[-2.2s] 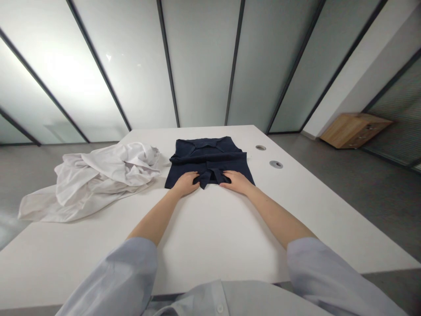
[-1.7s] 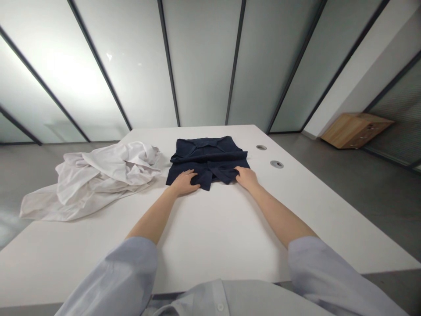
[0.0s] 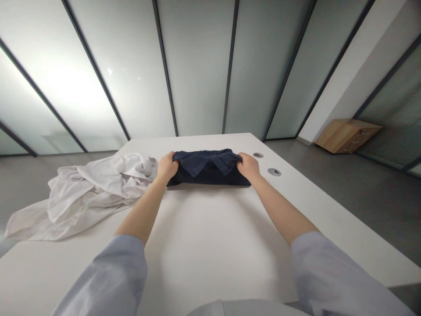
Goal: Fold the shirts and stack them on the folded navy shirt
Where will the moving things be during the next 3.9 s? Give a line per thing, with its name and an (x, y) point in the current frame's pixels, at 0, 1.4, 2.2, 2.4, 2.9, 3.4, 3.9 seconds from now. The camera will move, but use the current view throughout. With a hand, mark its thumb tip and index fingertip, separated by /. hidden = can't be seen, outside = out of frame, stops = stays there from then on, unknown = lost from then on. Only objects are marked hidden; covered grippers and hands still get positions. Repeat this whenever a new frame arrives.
navy shirt: (208, 168) (210, 184) (210, 195) stops
left hand: (173, 161)/(177, 159) (181, 176)/(174, 171) (170, 179)/(170, 179) (169, 175)/(171, 175) (171, 164)/(173, 164) (182, 170)/(184, 164) (182, 166)/(182, 169)
right hand: (239, 162)/(235, 159) (235, 173)/(239, 166) (241, 173)/(239, 167) (244, 170)/(240, 168) (249, 165)/(247, 163) (235, 173)/(231, 166) (233, 166)/(233, 170)

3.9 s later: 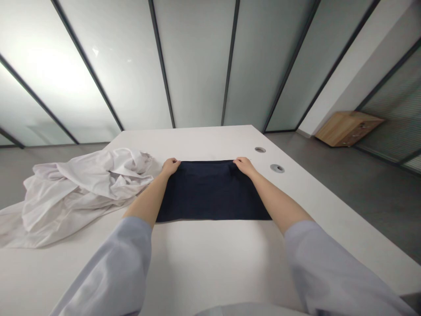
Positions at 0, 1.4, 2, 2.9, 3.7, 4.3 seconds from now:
navy shirt: (210, 190) (208, 189) (207, 174) (206, 175) (206, 182) (209, 184)
left hand: (179, 162)/(179, 165) (193, 177)/(189, 176) (198, 176)/(196, 169) (197, 193)/(197, 181) (222, 197)/(216, 186) (188, 170)/(183, 168)
right hand: (234, 161)/(233, 166) (228, 169)/(233, 162) (200, 182)/(202, 174) (234, 175)/(237, 166) (217, 171)/(217, 168) (230, 172)/(237, 171)

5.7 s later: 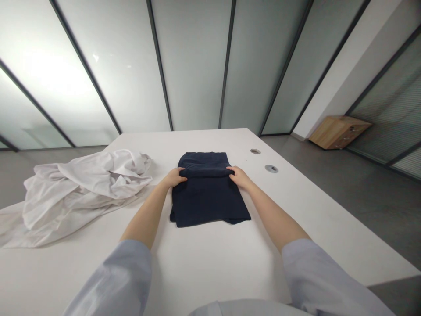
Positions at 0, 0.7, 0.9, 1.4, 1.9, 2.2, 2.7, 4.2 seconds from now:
navy shirt: (208, 187) (207, 186) (205, 165) (203, 169) (202, 171) stops
left hand: (186, 180)/(187, 170) (181, 169)/(181, 169) (182, 150)/(179, 149) (177, 181)/(183, 176) (178, 182)/(180, 178) (181, 182)/(182, 176) (178, 172)/(179, 171) (174, 175)/(172, 164)
right hand: (231, 175)/(224, 168) (237, 156)/(234, 157) (235, 143)/(231, 142) (231, 179)/(225, 178) (228, 182)/(221, 176) (229, 181)/(222, 179) (229, 172)/(227, 175) (207, 194)/(203, 179)

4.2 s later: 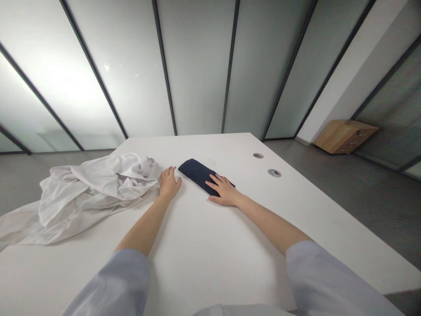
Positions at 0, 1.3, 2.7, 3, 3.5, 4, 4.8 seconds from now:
navy shirt: (204, 176) (273, 165) (275, 168) stops
white collared shirt: (120, 171) (120, 171) (120, 171) (120, 171) (119, 176) (176, 161) (208, 186)
left hand: (178, 178)/(176, 167) (182, 183)/(181, 179) (184, 183)/(184, 179) (160, 165)/(157, 160) (116, 168)/(121, 169) (187, 148)/(188, 150) (204, 182)/(195, 174)
right hand: (209, 197)/(206, 182) (271, 175)/(273, 172) (225, 182)/(224, 177) (225, 182)/(224, 178) (225, 182)/(224, 178) (226, 181)/(224, 178) (221, 179)/(218, 183)

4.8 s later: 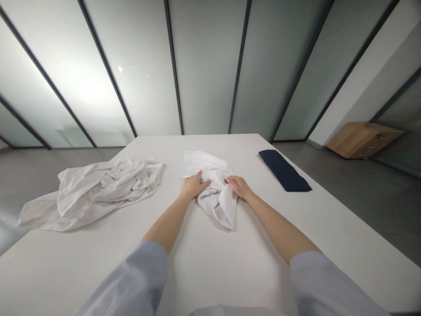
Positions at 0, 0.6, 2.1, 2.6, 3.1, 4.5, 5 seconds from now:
white collared shirt: (213, 185) (213, 179) (223, 176) (225, 177) (226, 182) (211, 179) (205, 191)
left hand: (209, 181)/(201, 173) (185, 169)/(186, 173) (207, 187)/(210, 179) (191, 171)/(196, 169) unknown
right hand: (227, 179)/(223, 183) (246, 172)/(245, 175) (235, 179)/(234, 173) (254, 170)/(252, 170) (236, 179)/(232, 174) (223, 182)/(229, 184) (209, 193)/(210, 200)

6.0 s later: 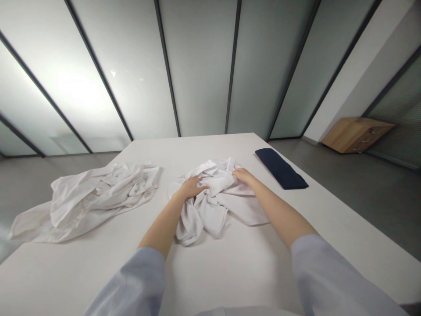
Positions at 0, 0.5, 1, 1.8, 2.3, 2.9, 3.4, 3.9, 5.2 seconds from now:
white collared shirt: (214, 197) (215, 192) (211, 196) (212, 198) (211, 195) (211, 189) (209, 185) stops
left hand: (206, 186)/(203, 179) (193, 177)/(192, 177) (184, 160)/(185, 157) (200, 179)/(198, 177) (187, 178)/(184, 172) (186, 179)/(184, 173) (194, 182)/(195, 177) (202, 178)/(197, 164) (195, 186)/(194, 175)
right hand: (232, 173)/(231, 176) (241, 164)/(239, 159) (219, 188)/(222, 188) (219, 176)/(226, 170) (222, 181)/(224, 178) (230, 174)/(233, 169) (218, 185)/(219, 183) (217, 186)/(215, 180) (233, 180)/(234, 178)

